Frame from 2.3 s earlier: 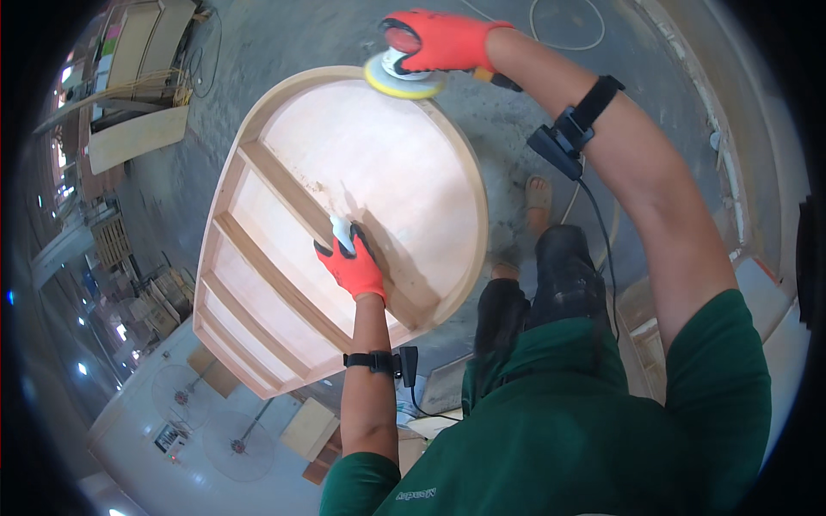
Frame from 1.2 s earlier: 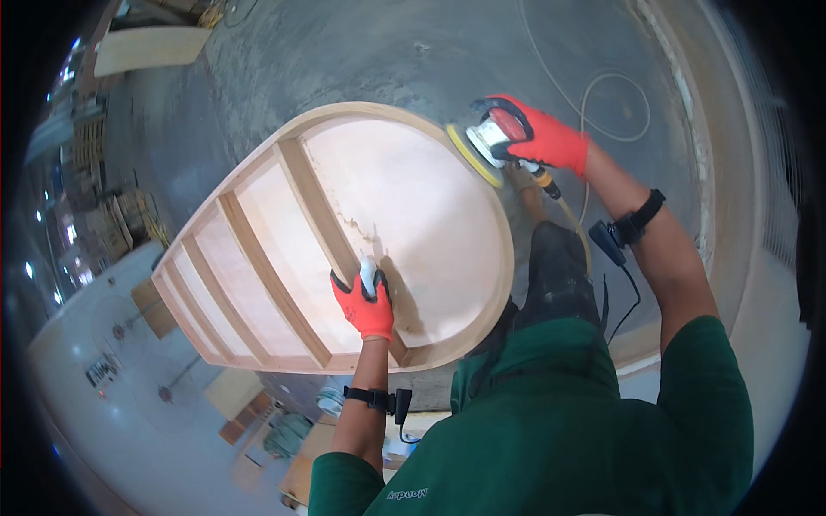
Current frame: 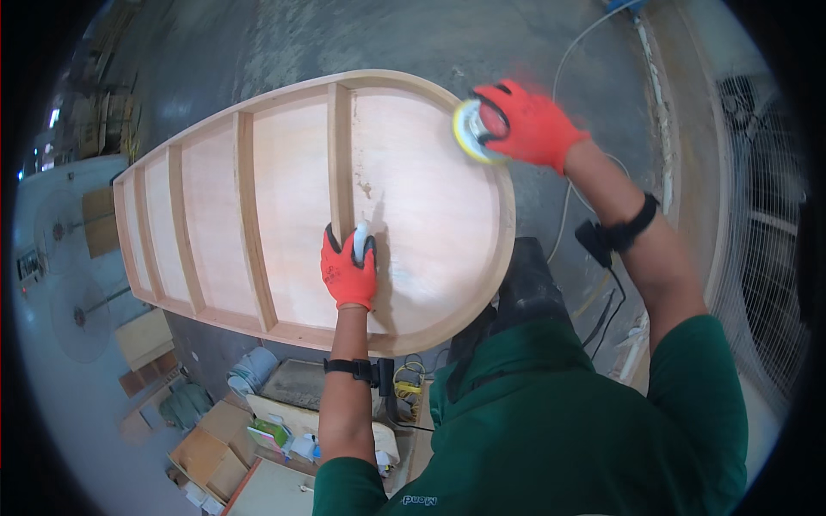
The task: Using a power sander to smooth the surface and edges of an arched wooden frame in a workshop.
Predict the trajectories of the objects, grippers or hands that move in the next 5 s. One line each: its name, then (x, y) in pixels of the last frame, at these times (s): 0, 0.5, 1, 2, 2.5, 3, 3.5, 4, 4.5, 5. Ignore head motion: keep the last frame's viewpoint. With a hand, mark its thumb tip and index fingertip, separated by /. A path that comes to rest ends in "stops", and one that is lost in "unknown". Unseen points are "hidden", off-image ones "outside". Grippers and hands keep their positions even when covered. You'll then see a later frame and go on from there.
orbital sander with yellow pad: (480, 126) (526, 192) (395, 65) (515, 150) (382, 78) (481, 129) (488, 142) (343, 70) (493, 121) (506, 185)
small white glue bottle: (361, 240) (357, 245) (370, 258) (364, 256) (370, 258) (372, 255) (370, 253) (371, 253) (366, 249) (365, 238)
left hand: (370, 250)/(356, 229) (362, 255)/(350, 236) (379, 270)/(364, 242) (368, 268)/(361, 242) (378, 270)/(364, 243) (380, 267)/(363, 242) (378, 264)/(361, 237) (379, 264)/(361, 240) (374, 260)/(360, 236) (374, 246)/(359, 228)
right hand: (491, 141)/(479, 92) (533, 213)/(542, 162) (387, 54)/(373, 37) (529, 165)/(521, 118) (399, 79)/(368, 55) (507, 144)/(475, 124) (514, 158)/(485, 149) (346, 67)/(320, 48) (511, 138)/(494, 86) (519, 204)/(496, 174)

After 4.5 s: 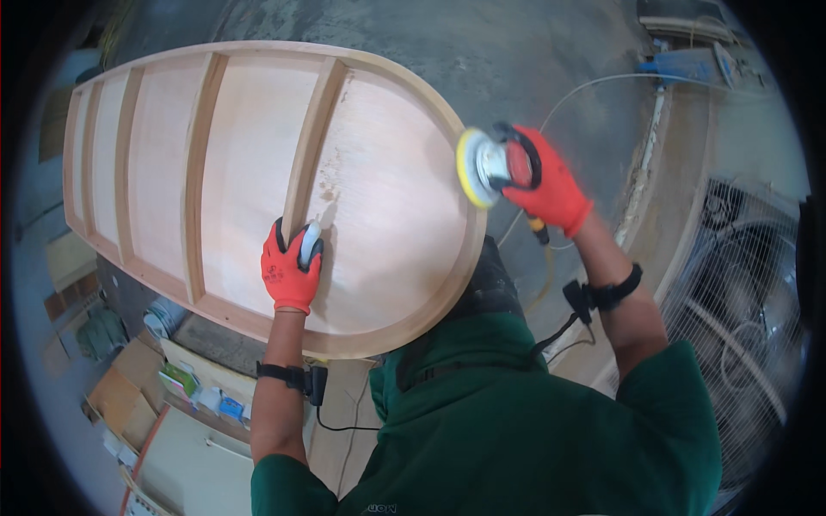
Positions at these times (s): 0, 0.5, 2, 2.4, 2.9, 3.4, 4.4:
orbital sander with yellow pad: (490, 165) (478, 239) (371, 63) (489, 164) (427, 327) (448, 305) (394, 65)
small white glue bottle: (310, 243) (312, 234) (304, 244) (296, 235) (287, 217) (271, 213) (294, 241)
left hand: (316, 255)/(307, 228) (319, 243)/(308, 221) (313, 256)/(299, 230) (301, 247)/(292, 222) (299, 228)/(289, 208) (281, 222)/(276, 207) (303, 251)/(293, 228)
right hand: (501, 190)/(508, 129) (483, 260)/(472, 226) (398, 68)/(350, 47) (501, 187)/(505, 129) (424, 354)/(434, 334) (441, 330)/(467, 297) (395, 67)/(379, 30)

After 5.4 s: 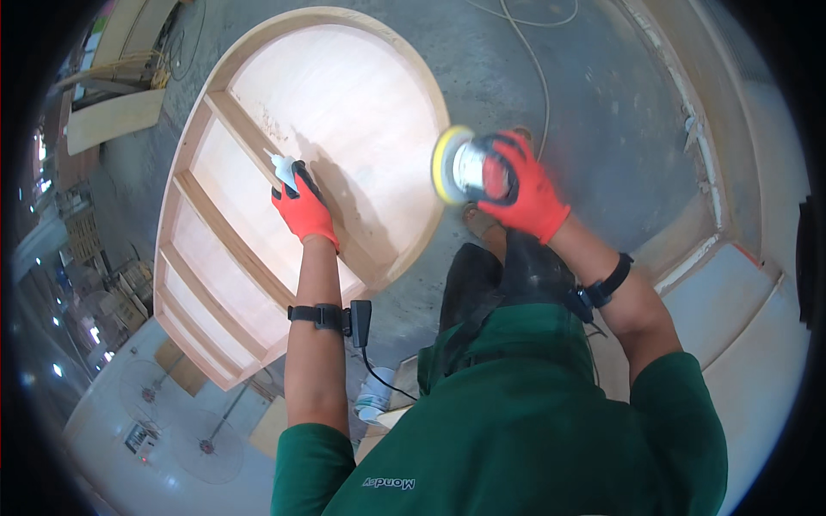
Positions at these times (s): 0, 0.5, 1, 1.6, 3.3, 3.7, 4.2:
orbital sander with yellow pad: (469, 169) (455, 199) (396, 285) (412, 38) (414, 266) (364, 297) (347, 248)
small white glue bottle: (284, 172) (304, 210) (298, 294) (317, 280) (293, 302) (270, 338) (267, 333)
left hand: (293, 168)/(302, 170) (311, 212)/(313, 199) (304, 291)/(300, 280) (326, 281)/(312, 279) (301, 304)/(295, 289) (275, 338)/(269, 323) (272, 327)/(264, 322)
right hand: (483, 199)/(488, 143) (473, 236)/(459, 191) (416, 314)/(388, 316) (427, 50)/(401, 1) (431, 283)/(418, 243) (378, 313)/(353, 285) (365, 261)/(332, 227)

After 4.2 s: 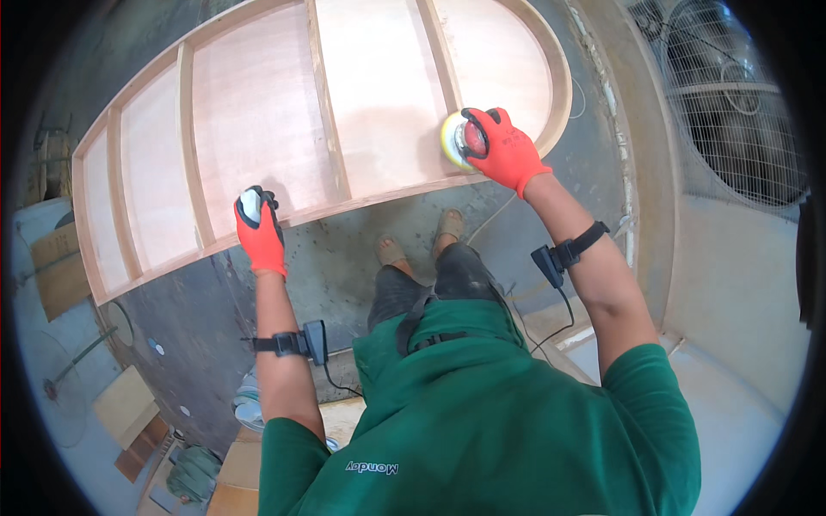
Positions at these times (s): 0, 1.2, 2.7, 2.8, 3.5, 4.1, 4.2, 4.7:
orbital sander with yellow pad: (465, 139) (456, 75) (446, 76) (449, 86) (483, 100) outside (413, 9) (433, 132)
small white glue bottle: (252, 205) (264, 193) (268, 198) (269, 195) (277, 203) (275, 213) (275, 212) (249, 203)
left hand: (266, 199)/(257, 189) (272, 188)/(266, 192) (277, 193)/(264, 191) (277, 191)/(265, 189) (283, 198)/(270, 192) (284, 209)/(271, 202) (283, 208)/(269, 200) (256, 204)/(243, 188)
right hand: (473, 159)/(470, 115) (463, 90)/(457, 51) (452, 86)/(453, 47) (456, 103)/(456, 63) (487, 89)/(486, 81) outside (412, 5)/outside (440, 147)/(434, 108)

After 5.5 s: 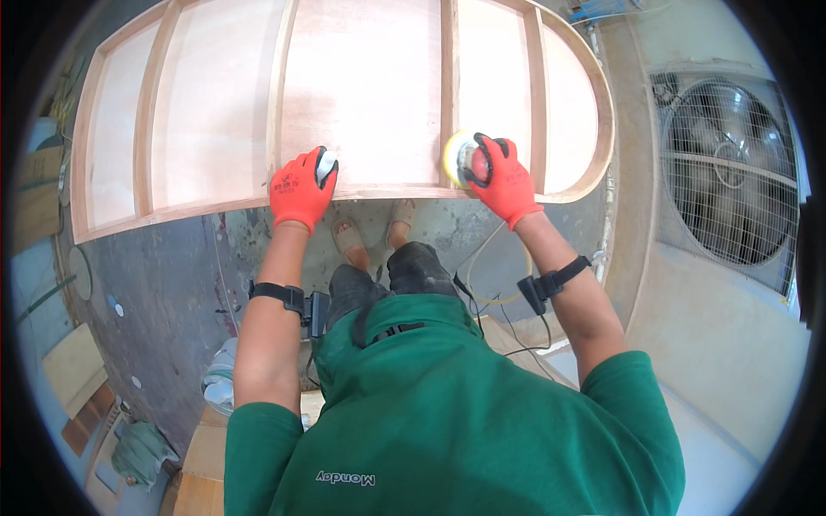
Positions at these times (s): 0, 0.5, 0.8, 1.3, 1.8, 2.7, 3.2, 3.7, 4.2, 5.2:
orbital sander with yellow pad: (467, 160) (456, 131) (455, 56) outside (448, 2) (479, 154) (466, 9) (434, 48) (462, 161) (421, 183)
small white glue bottle: (325, 165) (328, 170) (327, 175) (327, 186) (329, 181) (333, 174) (328, 189) (328, 183) (189, 185) (186, 184)
left hand: (331, 169)/(319, 150) (330, 173)/(320, 152) (331, 180)/(320, 160) (330, 189)/(318, 167) (333, 186)/(322, 163) (337, 181)/(324, 159) (333, 195)/(322, 172) (334, 186)/(323, 167) (197, 184)/(188, 170) (195, 182)/(188, 175)
right hand: (473, 178)/(481, 138) (460, 148)/(468, 104) (457, 66)/(467, 31) outside (445, 2)/outside (482, 151)/(486, 137) outside/(473, 1) (434, 45)/(433, 35) (463, 172)/(479, 134) (418, 210)/(436, 167)

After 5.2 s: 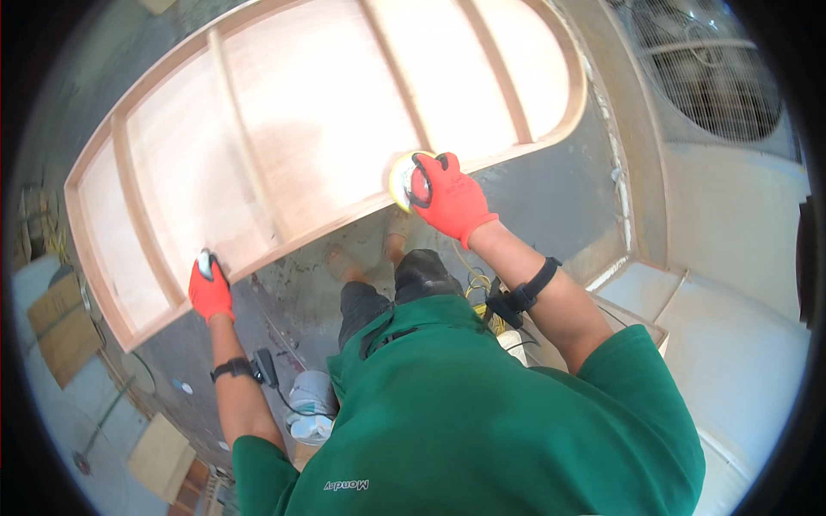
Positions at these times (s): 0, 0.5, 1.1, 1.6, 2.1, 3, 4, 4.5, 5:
orbital sander with yellow pad: (412, 181) (562, 135) (445, 174) (223, 274) (296, 224) (143, 330) (236, 273) (266, 263) (140, 344)
small white glue bottle: (205, 264) (194, 274) (214, 258) (153, 296) (163, 291) (114, 343) (127, 327) (129, 322) (142, 320)
left hand: (212, 260)/(203, 256) (201, 272)/(193, 266) (219, 257)/(208, 251) (159, 294)/(150, 287) (166, 291)/(160, 283) (114, 338)/(115, 332) (127, 320)/(133, 310) (128, 316)/(136, 306) (136, 315)/(144, 303)
right hand: (419, 207)/(420, 161) (560, 144)/(577, 118) (445, 186)/(461, 147) (235, 291)/(219, 253) (303, 239)/(302, 195) (153, 341)/(136, 316) (239, 284)/(240, 245) (265, 273)/(277, 237) (149, 350)/(132, 329)

